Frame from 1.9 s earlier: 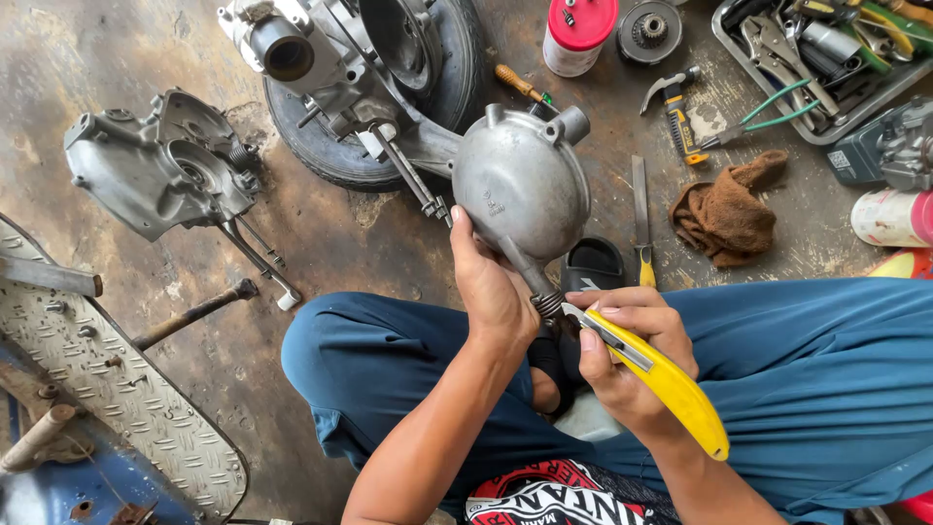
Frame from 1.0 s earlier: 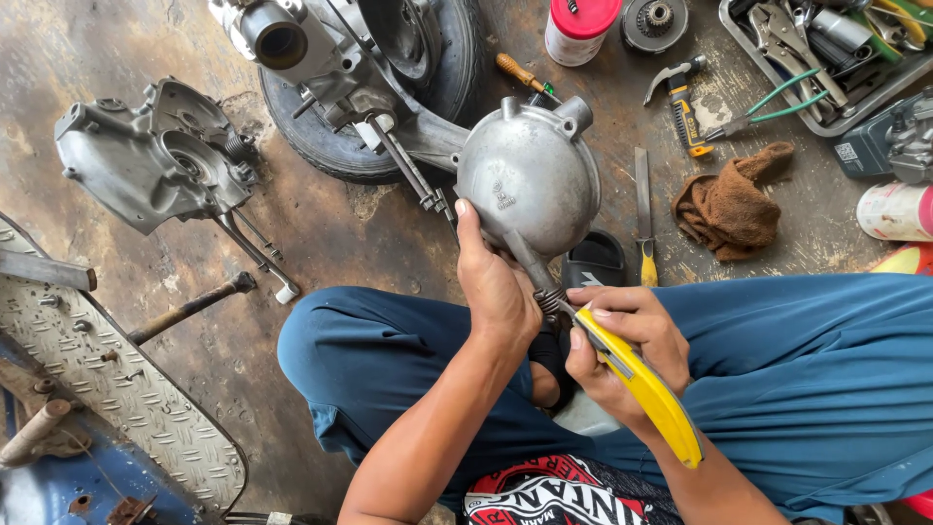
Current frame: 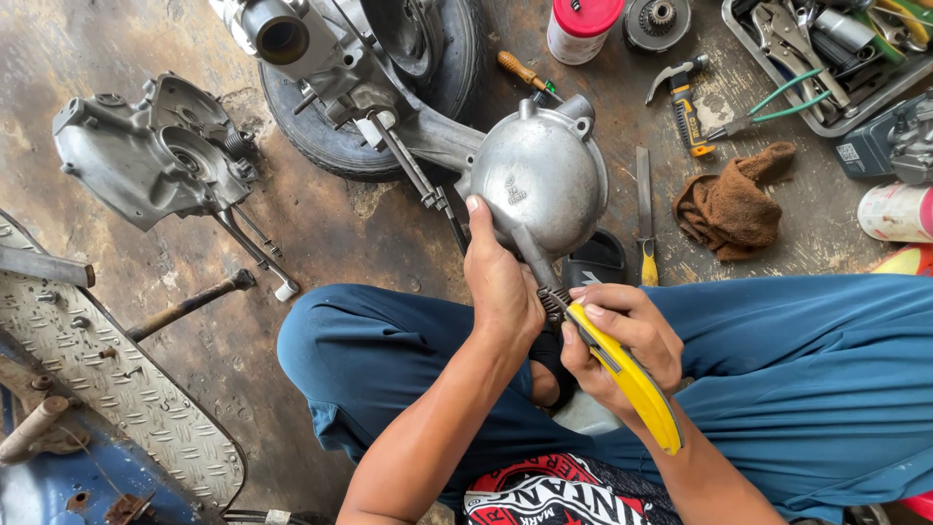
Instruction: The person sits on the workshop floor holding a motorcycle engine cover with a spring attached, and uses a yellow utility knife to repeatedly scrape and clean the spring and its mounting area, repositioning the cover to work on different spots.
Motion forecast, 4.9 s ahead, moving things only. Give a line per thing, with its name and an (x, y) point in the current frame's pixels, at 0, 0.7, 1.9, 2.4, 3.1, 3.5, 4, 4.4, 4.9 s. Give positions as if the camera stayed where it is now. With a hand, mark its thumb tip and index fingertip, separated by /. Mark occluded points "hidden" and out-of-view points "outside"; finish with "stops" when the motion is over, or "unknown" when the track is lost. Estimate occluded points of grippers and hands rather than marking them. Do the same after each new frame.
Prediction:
left hand: (470, 189)/(501, 197) (470, 190)/(500, 197) (474, 188)/(501, 198) (460, 207)/(505, 197) (466, 201)/(514, 193) (466, 206)/(510, 199) (466, 205)/(510, 201) (467, 206)/(508, 202) (471, 199)/(507, 197)

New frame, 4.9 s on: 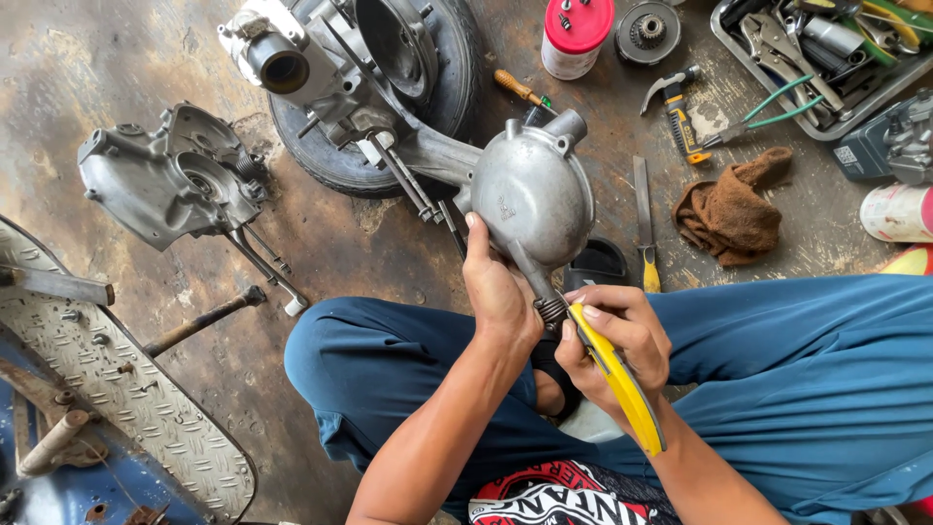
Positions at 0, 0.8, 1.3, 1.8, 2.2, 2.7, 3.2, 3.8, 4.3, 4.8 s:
yellow utility knife: (620, 373) (624, 369) (626, 369) (638, 368) (637, 366) (637, 368) (636, 366) (634, 368) (628, 370) (625, 369)
left hand: (467, 210)/(503, 207) (464, 210)/(506, 207) (462, 211)/(510, 199) (462, 206)/(510, 197) (456, 202)/(506, 197) (462, 201)/(499, 193) (466, 203)/(491, 199) (467, 203)/(492, 199) (478, 197)/(486, 189) (491, 195)/(483, 187)

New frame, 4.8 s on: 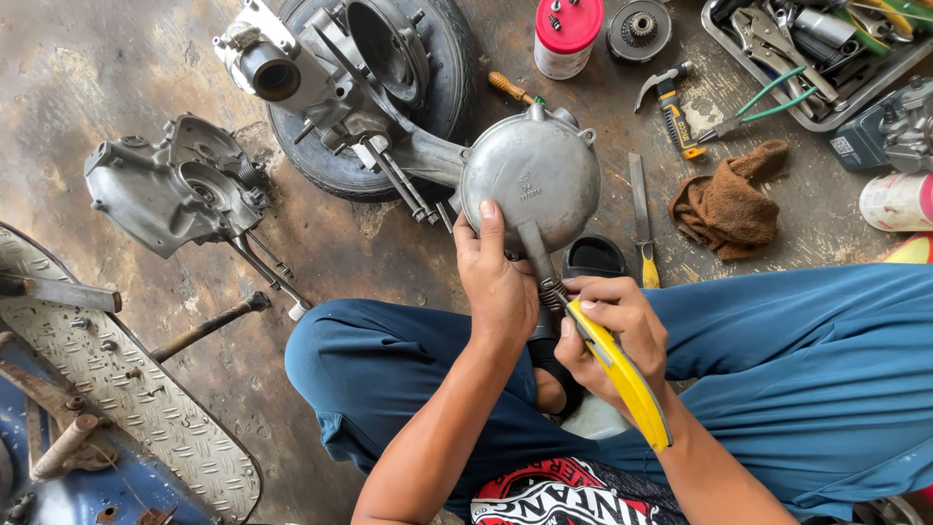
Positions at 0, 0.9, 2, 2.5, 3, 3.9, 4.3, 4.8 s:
round silver engine cover with spring lever: (529, 187) (523, 188) (524, 188) (523, 190) (528, 190) (548, 207) (545, 206) (540, 207)
yellow utility knife: (621, 367) (617, 365) (623, 365) (624, 360) (635, 351) (628, 355) (632, 352) (638, 352)
left hand: (485, 197)/(479, 189) (486, 199)/(476, 193) (483, 199)/(475, 195) (485, 199)/(477, 195) (506, 199)/(482, 190) (511, 197)/(502, 205) stops

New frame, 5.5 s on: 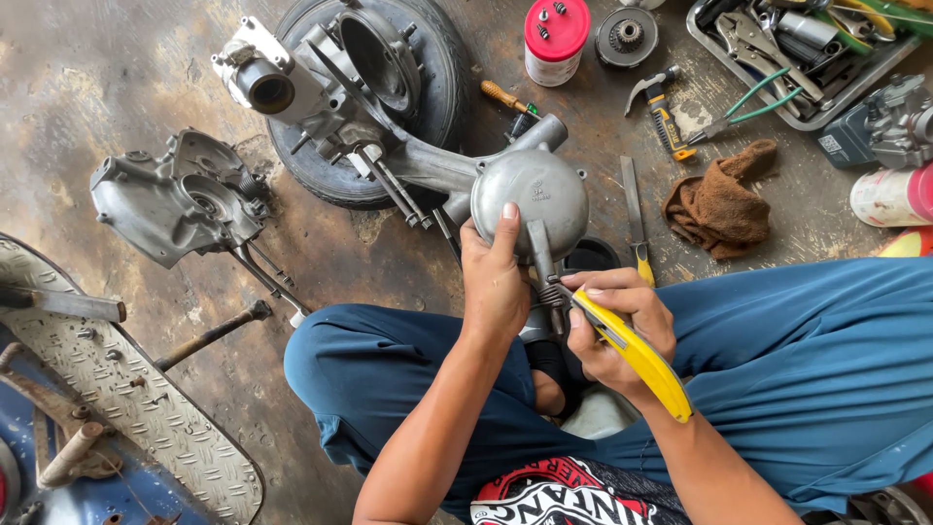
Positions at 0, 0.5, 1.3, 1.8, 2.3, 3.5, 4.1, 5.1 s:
round silver engine cover with spring lever: (529, 210) (522, 210) (526, 210) (527, 210) (528, 210) (530, 205) (533, 204) (552, 204)
yellow utility knife: (636, 347) (637, 343) (639, 339) (642, 338) (647, 334) (642, 337) (646, 340) (645, 320)

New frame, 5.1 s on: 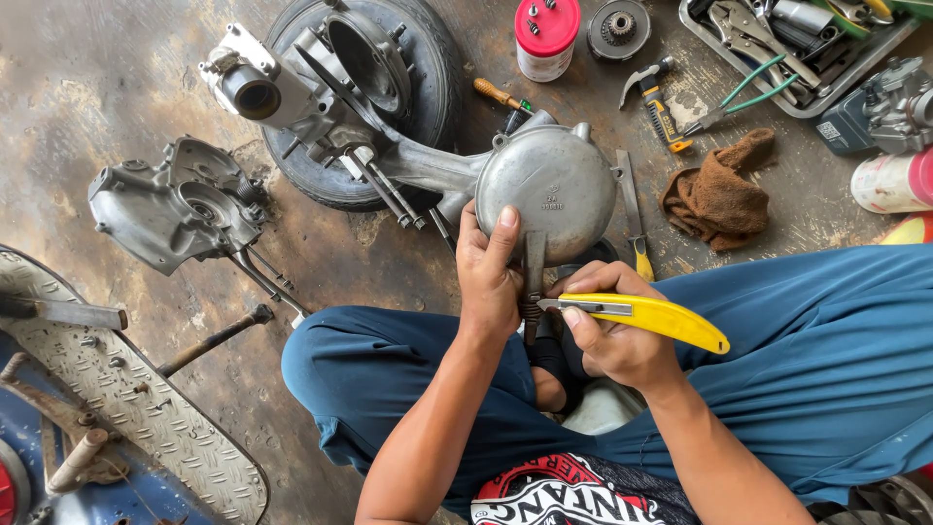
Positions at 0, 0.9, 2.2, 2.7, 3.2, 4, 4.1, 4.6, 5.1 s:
round silver engine cover with spring lever: (545, 198) (533, 198) (528, 194) (531, 195) (531, 198) (535, 200) (535, 199) (531, 199) (512, 191)
yellow utility knife: (641, 314) (634, 338) (618, 361) (622, 354) (613, 360) (606, 365) (603, 362) (610, 361) (659, 344)
left hand: (505, 206)/(497, 192) (485, 208)/(484, 197) (475, 205)/(478, 197) (479, 203)/(483, 195) (475, 206)/(496, 202) (475, 205)/(506, 204) (475, 203)/(506, 203) (474, 207)/(497, 202) (463, 228)/(469, 191)
right hand: (569, 310)/(582, 300) (562, 309)/(582, 302) (552, 319)/(571, 311) (560, 309)/(576, 303) (551, 311)/(571, 303) (546, 314)/(565, 305) (541, 317)/(560, 308) (550, 311)/(569, 304) (613, 308)/(633, 274)

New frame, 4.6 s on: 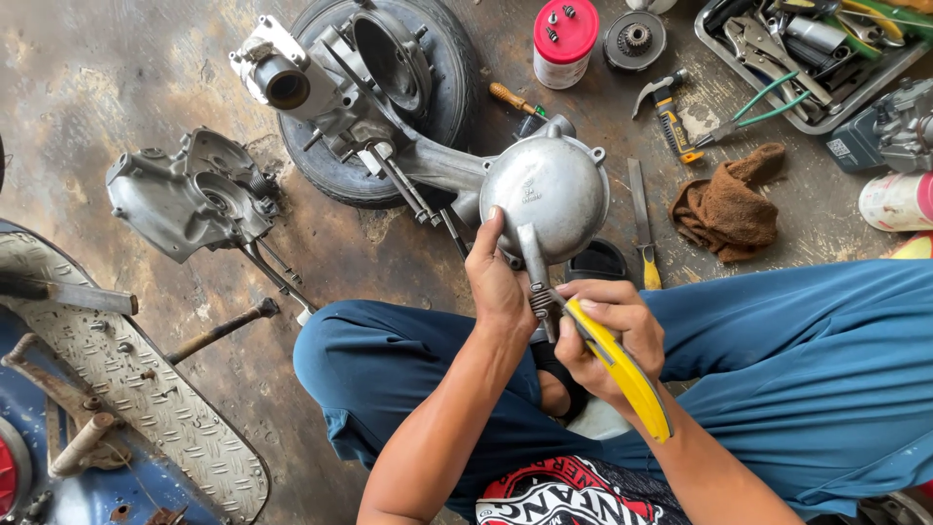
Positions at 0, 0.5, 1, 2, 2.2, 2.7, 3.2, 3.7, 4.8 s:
round silver engine cover with spring lever: (544, 203) (529, 192) (523, 190) (518, 190) (517, 189) (506, 190) stops
yellow utility knife: (621, 365) (670, 350) (623, 329) (652, 352) (652, 351) (640, 364) (625, 373) stops
left hand: (488, 207)/(510, 204) (479, 227)/(486, 191) (472, 218)/(474, 206) (474, 208)/(472, 202) (471, 205)/(469, 201) (477, 200)/(465, 200) stops
right hand: (562, 312)/(582, 307) (624, 312)/(646, 279) (552, 314)/(592, 261) (593, 315)/(593, 284) (582, 314)/(600, 287) (569, 323)/(584, 306) (562, 316)/(576, 306) stops

